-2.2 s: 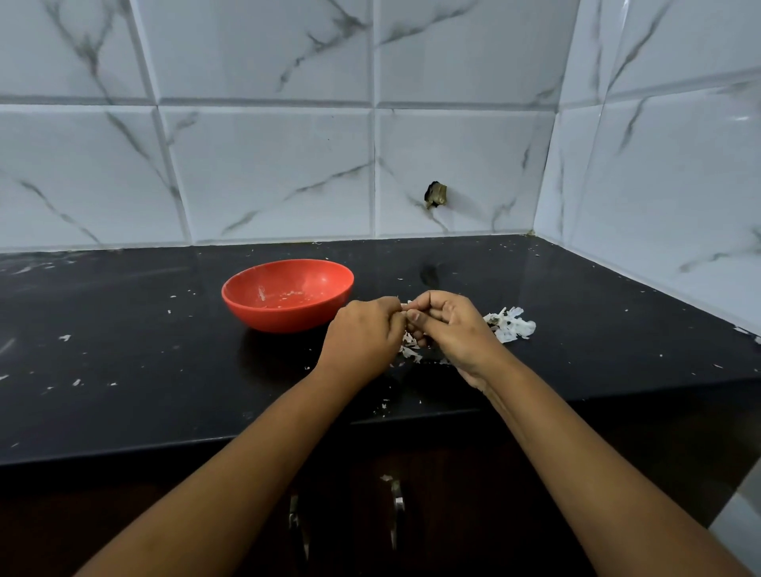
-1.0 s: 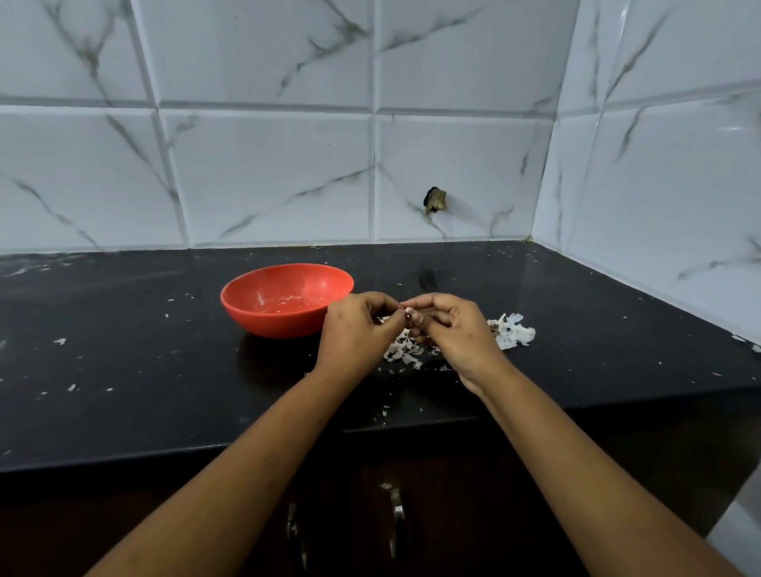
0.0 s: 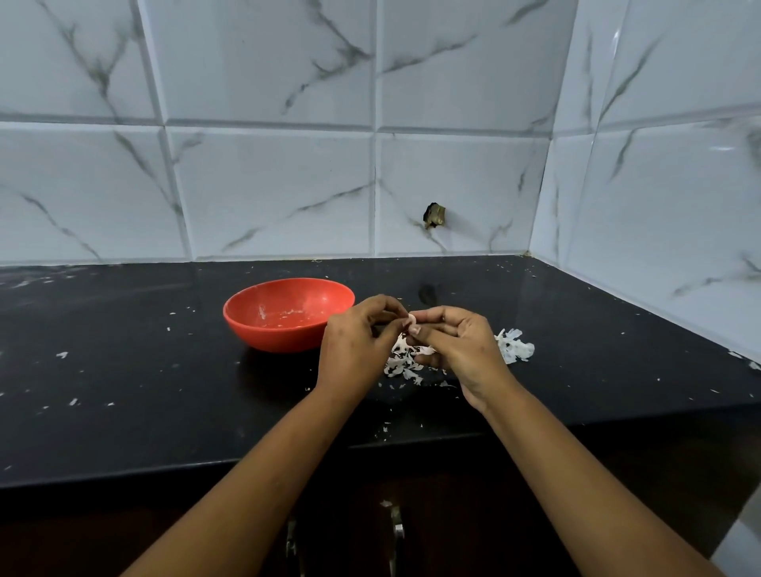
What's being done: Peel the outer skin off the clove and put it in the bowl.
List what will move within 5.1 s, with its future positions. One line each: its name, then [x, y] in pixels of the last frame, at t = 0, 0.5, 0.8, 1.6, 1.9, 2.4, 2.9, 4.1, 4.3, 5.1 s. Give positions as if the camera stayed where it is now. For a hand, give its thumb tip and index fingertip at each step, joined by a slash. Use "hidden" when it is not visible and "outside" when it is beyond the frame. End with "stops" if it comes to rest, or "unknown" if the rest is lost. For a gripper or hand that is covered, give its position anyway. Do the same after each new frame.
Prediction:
left hand: [407, 321]/[410, 319] [410, 327]/[408, 317] [411, 324]/[407, 316] [404, 326]/[411, 319] [403, 327]/[402, 321] [406, 323]/[413, 322] [402, 327]/[411, 333] [403, 327]/[413, 327] [407, 328]/[411, 325] [410, 327]/[395, 335]
right hand: [408, 326]/[407, 318] [411, 329]/[410, 324] [412, 325]/[411, 322] [416, 320]/[415, 317] [429, 314]/[423, 312] [413, 326]/[412, 320] [407, 331]/[405, 326] [415, 328]/[407, 321] [415, 328]/[412, 319] [406, 333]/[415, 322]

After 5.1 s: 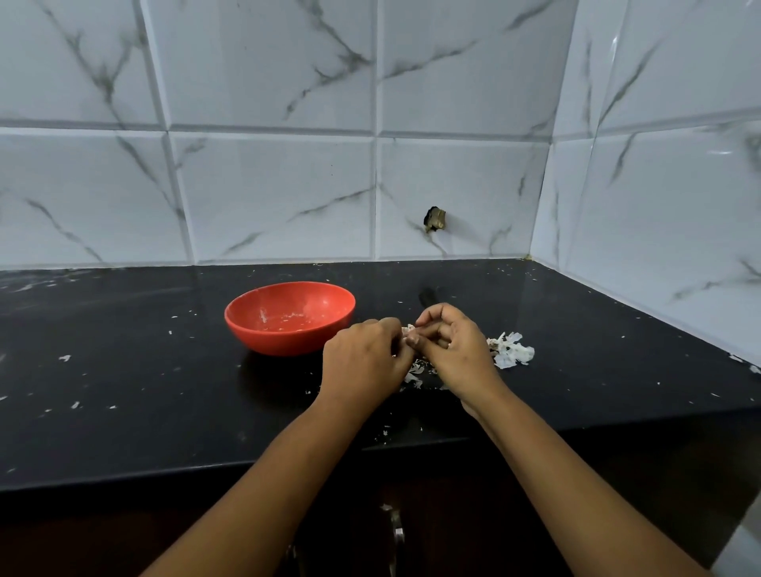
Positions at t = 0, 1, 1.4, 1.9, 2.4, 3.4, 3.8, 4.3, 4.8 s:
small garlic clove: [408, 331] [406, 330] [403, 333] [406, 334] [402, 328] [390, 319] [395, 326] [404, 332] [406, 333]
left hand: [410, 330]/[395, 338] [401, 329]/[404, 336] [397, 327]/[398, 333] [395, 330]/[401, 338] [396, 324]/[403, 325] [388, 317]/[393, 315] [390, 322]/[394, 324] [400, 331]/[401, 328] [404, 332]/[408, 330]
right hand: [406, 336]/[415, 325] [404, 333]/[411, 322] [412, 339]/[401, 341] [407, 338]/[405, 348] [409, 335]/[401, 338] [418, 338]/[416, 351] [404, 335]/[400, 330] [410, 331]/[404, 334] [414, 327]/[412, 333]

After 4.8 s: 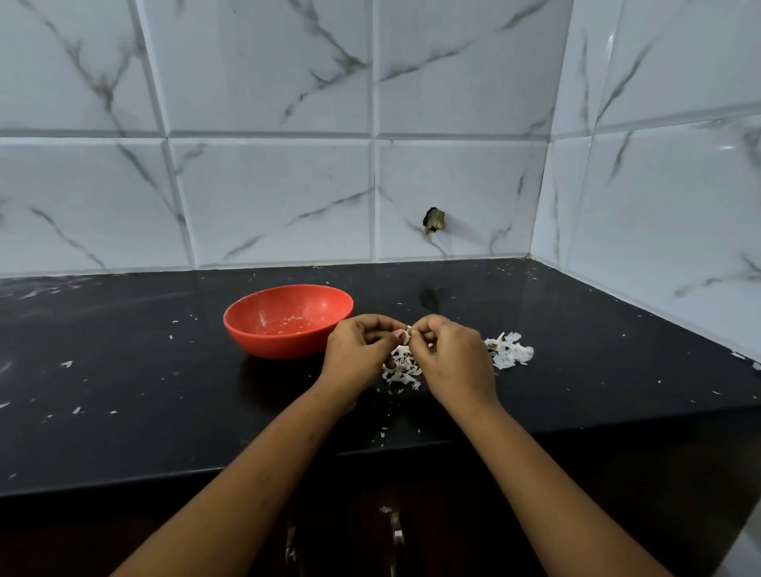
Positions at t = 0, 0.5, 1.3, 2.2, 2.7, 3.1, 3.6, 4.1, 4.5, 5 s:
right hand: [411, 328]/[409, 335] [405, 333]/[402, 329] [401, 334]/[414, 335] [400, 334]/[411, 337] [400, 333]/[409, 335] [405, 330]/[411, 334] [409, 335]/[399, 326] [408, 333]/[403, 332] [406, 334]/[401, 337] [406, 335]/[409, 350]

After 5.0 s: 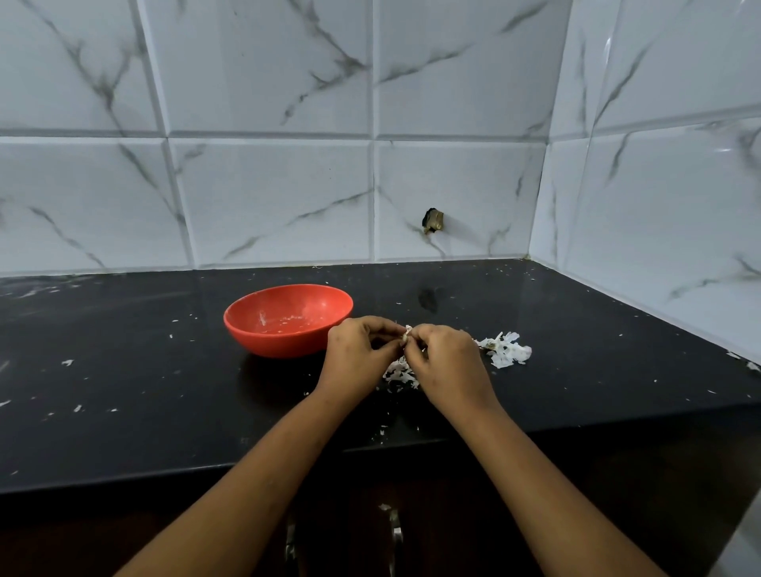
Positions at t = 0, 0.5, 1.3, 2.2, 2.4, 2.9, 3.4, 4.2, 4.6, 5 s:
small garlic clove: [405, 335] [405, 336] [381, 321] [299, 331] stops
small garlic clove: hidden hidden hidden [410, 334] [413, 321] [412, 327] [403, 331] [402, 333] [406, 328] [430, 325]
left hand: [402, 341]/[405, 332] [398, 339]/[409, 330] [377, 324]/[377, 321] [292, 314]/[305, 312] [341, 290]/[347, 285] [405, 329]/[416, 317] [402, 334]/[402, 329] [396, 335]/[400, 338] [402, 334]/[405, 338] [394, 333]/[394, 334]
right hand: [406, 334]/[408, 349] [411, 331]/[408, 344] [440, 332]/[423, 327] [416, 329]/[402, 333] [411, 318]/[404, 316] [413, 326]/[416, 325] [405, 335]/[403, 328] [400, 339]/[400, 331] [409, 327]/[409, 322] [430, 319]/[427, 315]

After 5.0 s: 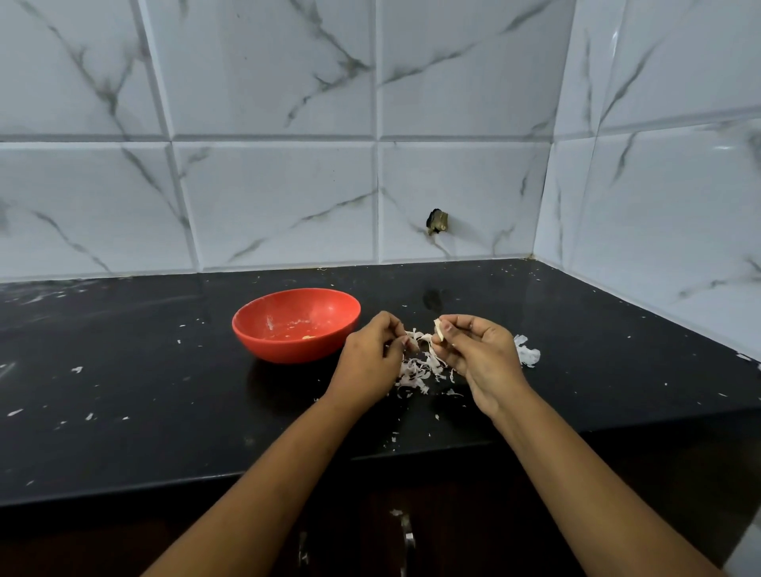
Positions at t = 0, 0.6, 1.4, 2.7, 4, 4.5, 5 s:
small garlic clove: [439, 330] [414, 336] stops
left hand: [403, 338]/[403, 340] [404, 337]/[415, 338] [397, 336]/[410, 339] [407, 335]/[409, 319] [412, 339]/[412, 341] [413, 334]/[409, 333] [411, 335]/[406, 339]
right hand: [439, 324]/[436, 320] [412, 342]/[411, 333] [420, 335]/[412, 327] [422, 336]/[420, 335] [422, 336]/[421, 328] [422, 336]/[419, 314] [419, 338]/[412, 328]

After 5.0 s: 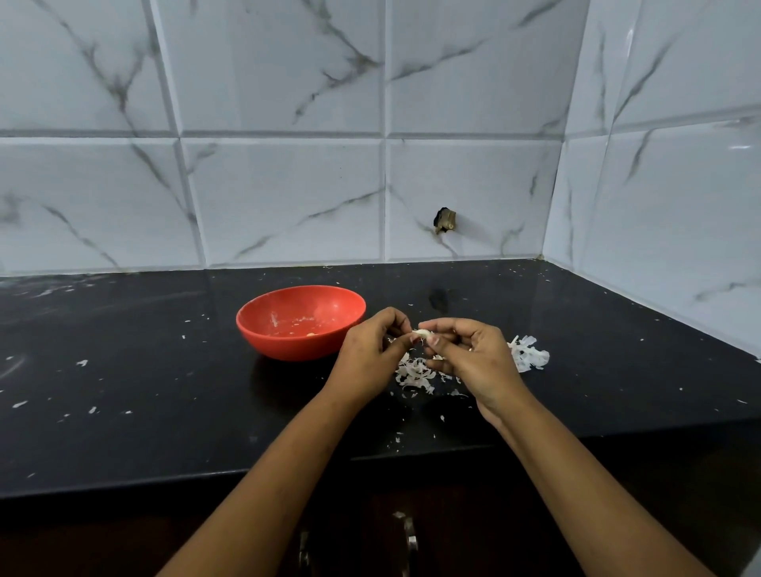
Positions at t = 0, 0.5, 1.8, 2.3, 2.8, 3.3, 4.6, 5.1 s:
right hand: [425, 337]/[418, 327] [419, 349]/[414, 339] [416, 353]/[421, 350] [431, 335]/[436, 337] [421, 335]/[412, 317] [415, 342]/[409, 331] [411, 343]/[422, 342] [421, 339]/[421, 332]

